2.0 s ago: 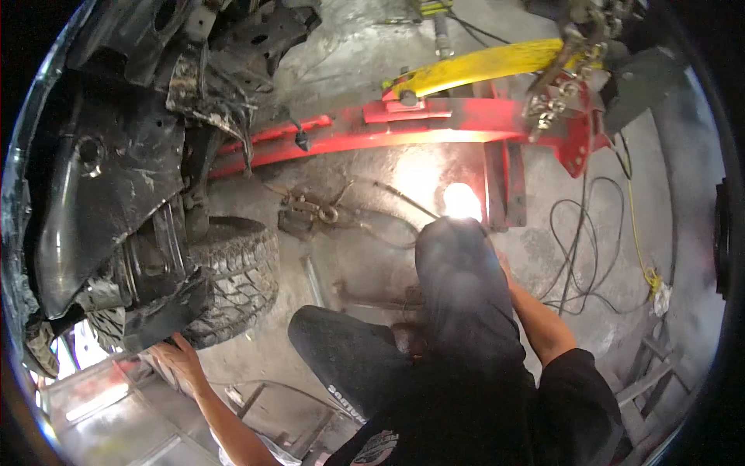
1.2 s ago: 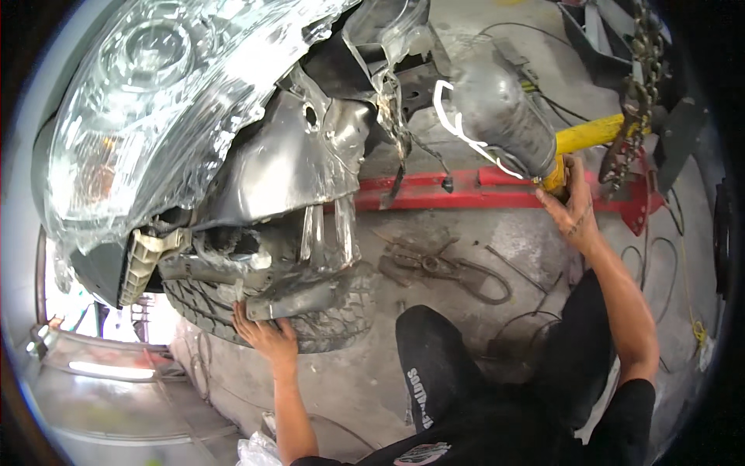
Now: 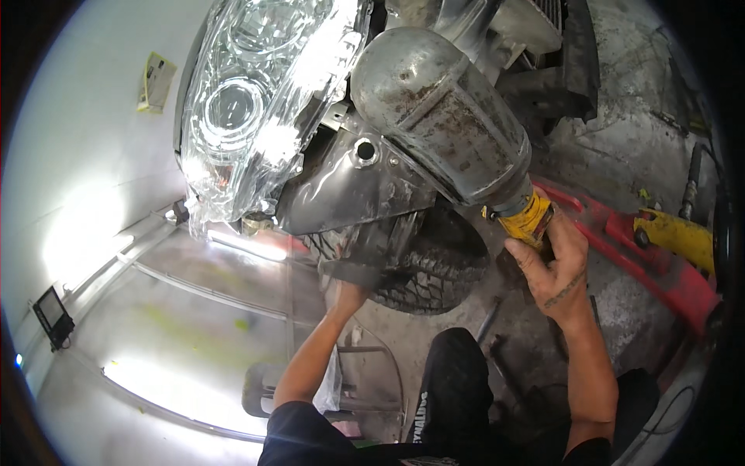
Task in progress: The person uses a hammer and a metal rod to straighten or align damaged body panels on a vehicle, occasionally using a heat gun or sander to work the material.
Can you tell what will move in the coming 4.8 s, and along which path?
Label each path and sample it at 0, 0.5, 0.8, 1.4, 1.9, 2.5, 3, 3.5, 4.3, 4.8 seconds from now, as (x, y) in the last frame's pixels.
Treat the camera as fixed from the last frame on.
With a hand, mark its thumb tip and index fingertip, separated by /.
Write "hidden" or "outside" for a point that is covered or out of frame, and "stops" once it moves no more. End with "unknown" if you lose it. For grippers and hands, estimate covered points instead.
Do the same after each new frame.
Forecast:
caged work lamp with yellow handle: (460, 137) (467, 141) (470, 143) (503, 134) (563, 100) (479, 161) (477, 170) (455, 186) (451, 185) (463, 187)
right hand: (513, 237)/(530, 185) (512, 250)/(526, 208) (515, 255)/(528, 220) (521, 251)/(537, 227) (545, 251)/(557, 232) (515, 260)/(534, 218) (506, 262)/(522, 219) (501, 263)/(514, 219) (505, 254)/(516, 213) (517, 260)/(526, 217)

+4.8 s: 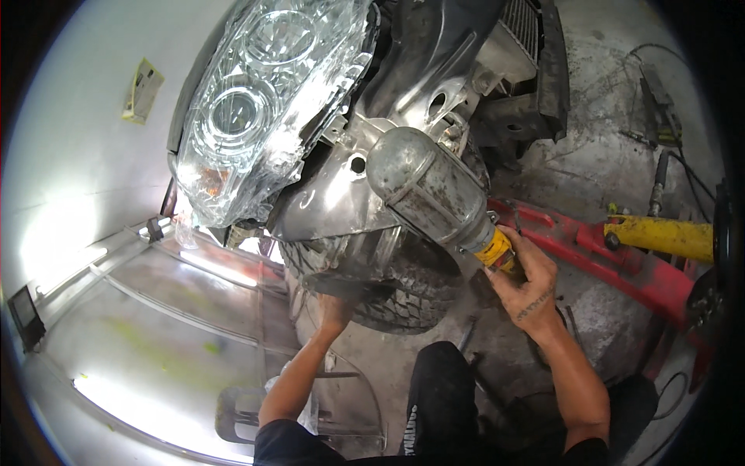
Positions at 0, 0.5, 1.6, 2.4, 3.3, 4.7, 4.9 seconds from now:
caged work lamp with yellow handle: (442, 200) (419, 212) (443, 261) (525, 308) (484, 327) (503, 322) (495, 325)
long metal rod with T-handle: (574, 329) (574, 329) (574, 329) (574, 329) (574, 329) (506, 359) (454, 356)
left hand: (353, 293)/(355, 284) (345, 298)/(349, 288) (353, 301)/(351, 283) (388, 316)/(376, 301) (505, 347)/(502, 343) (499, 339)/(499, 336) (445, 341)/(450, 346)
right hand: (495, 265)/(502, 224) (487, 266)/(490, 224) (506, 302)/(504, 262) (540, 329)/(548, 326) (544, 350)/(548, 337) (517, 349)/(522, 340) (502, 364)/(505, 356)

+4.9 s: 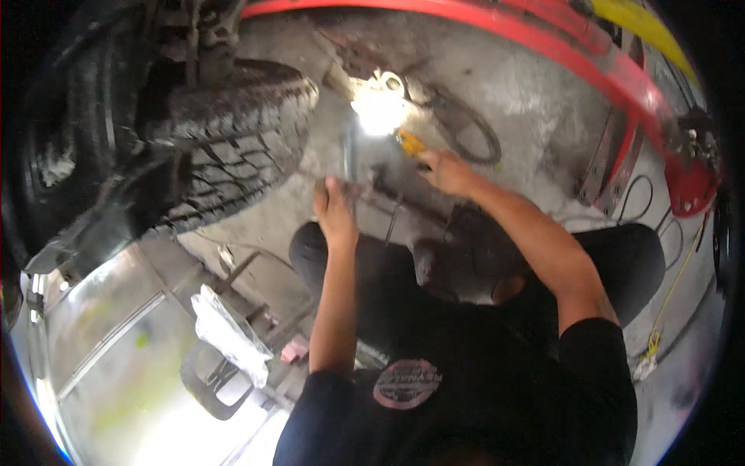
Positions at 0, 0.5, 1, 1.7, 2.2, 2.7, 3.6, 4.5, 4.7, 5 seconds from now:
long metal rod with T-handle: (367, 200) (333, 188) (338, 188) (418, 251) outside outside outside (345, 275) (343, 360) outside
ball-peen hammer: hidden hidden hidden hidden hidden hidden outside (530, 443) (525, 448) outside
left hand: (332, 173)/(342, 175) (336, 163)/(347, 171) (335, 158)/(352, 157) (357, 213)/(368, 210) (386, 414)/(370, 383) outside/(425, 465) (364, 445)/(355, 433) (353, 271)/(343, 262) (367, 339)/(360, 332) outside
right hand: (422, 170)/(421, 158) (456, 125)/(458, 113) (424, 179)/(413, 162) (433, 269)/(436, 263) outside/(538, 443) outside outside/(552, 464) (520, 443)/(529, 433) (517, 446)/(526, 438) outside

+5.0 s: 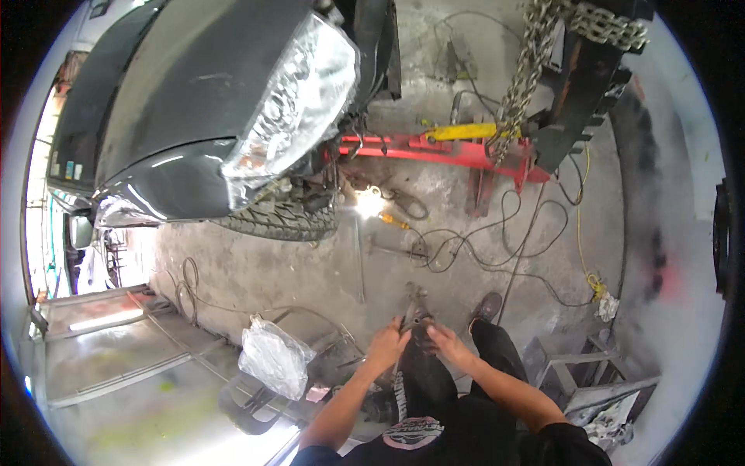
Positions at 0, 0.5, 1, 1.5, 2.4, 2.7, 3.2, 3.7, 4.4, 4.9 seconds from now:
long metal rod with T-handle: (406, 319) (310, 192) (325, 53) (397, 4) (397, 34) outside outside (347, 27) (345, 35) (344, 35)
ball-peen hammer: (428, 338) (509, 242) (455, 121) outside (436, 12) outside outside (414, 7) (419, 17) (410, 33)
left hand: (408, 330)/(399, 319) (324, 163)/(350, 175) (299, 39)/(344, 40) outside/(385, 0) (390, 25)/(398, 34) outside/(352, 6) (362, 8)/(356, 16) (353, 26)/(345, 32) (351, 36)/(344, 42) (353, 36)/(341, 40)
right hand: (433, 324)/(422, 330) (494, 211)/(491, 203) (451, 67)/(440, 72) outside (428, 6)/(430, 13) outside (370, 2)/(372, 5) (399, 2)/(397, 5) (406, 11)/(405, 14) (401, 27)/(402, 30)

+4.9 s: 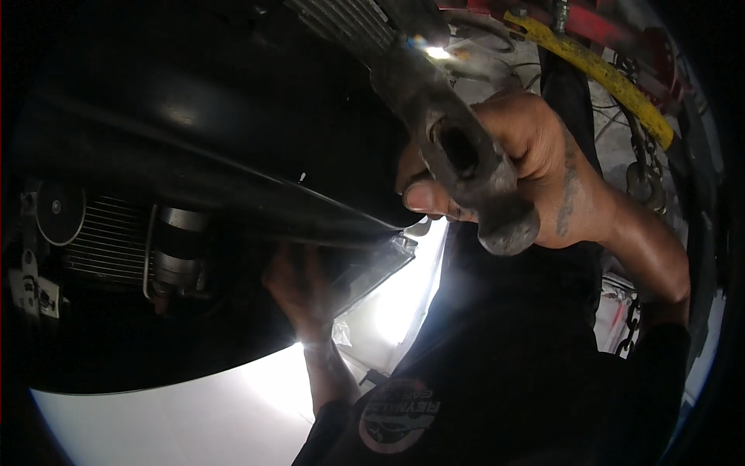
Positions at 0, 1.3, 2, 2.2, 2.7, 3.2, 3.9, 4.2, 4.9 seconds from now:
long metal rod with T-handle: (309, 241) (289, 236) (278, 234) (275, 231) hidden hidden hidden hidden hidden
ball-peen hammer: (460, 151) (371, 258) (332, 269) (332, 266) (324, 271) (328, 270) (328, 271) (325, 274) (331, 272)
left hand: (325, 239)/(312, 236) (331, 253)/(308, 233) (308, 247)/(265, 225) (310, 254)/(274, 223) (319, 258)/(294, 239) (320, 252)/(309, 242) (325, 250)/(302, 243) (328, 251)/(284, 236) (329, 250)/(293, 233)
right hand: (421, 201)/(427, 184) (393, 248)/(383, 243) (381, 257)/(382, 255) (382, 252)/(381, 250) (368, 261)/(373, 257) (367, 270)/(369, 265) (373, 274)/(376, 275) (373, 270)/(375, 260) (374, 259)/(379, 252)

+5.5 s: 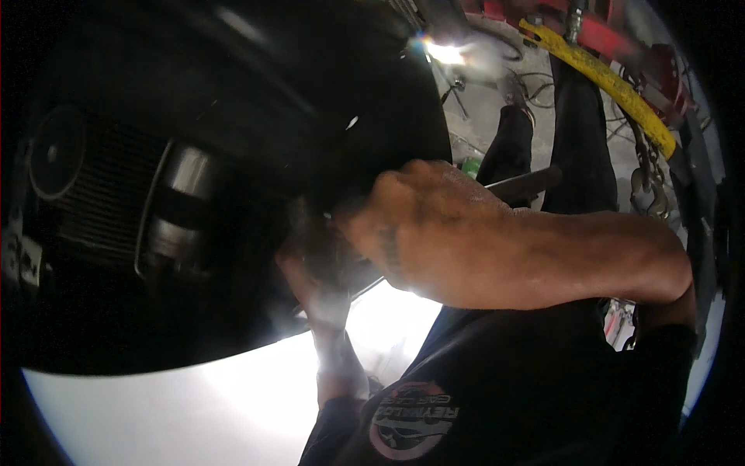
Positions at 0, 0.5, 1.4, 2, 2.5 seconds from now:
long metal rod with T-handle: hidden hidden (272, 195) (278, 228) hidden
ball-peen hammer: (326, 247) (369, 194) (418, 219) (398, 237) (432, 193)
left hand: (346, 235)/(331, 219) (391, 256)/(369, 230) (406, 205)/(398, 190) (407, 202)/(398, 183) (406, 215)/(390, 217)
right hand: (374, 248)/(376, 245) (390, 223)/(372, 180) (324, 219)/(311, 177) (332, 235)/(333, 207) (308, 255)/(261, 224)

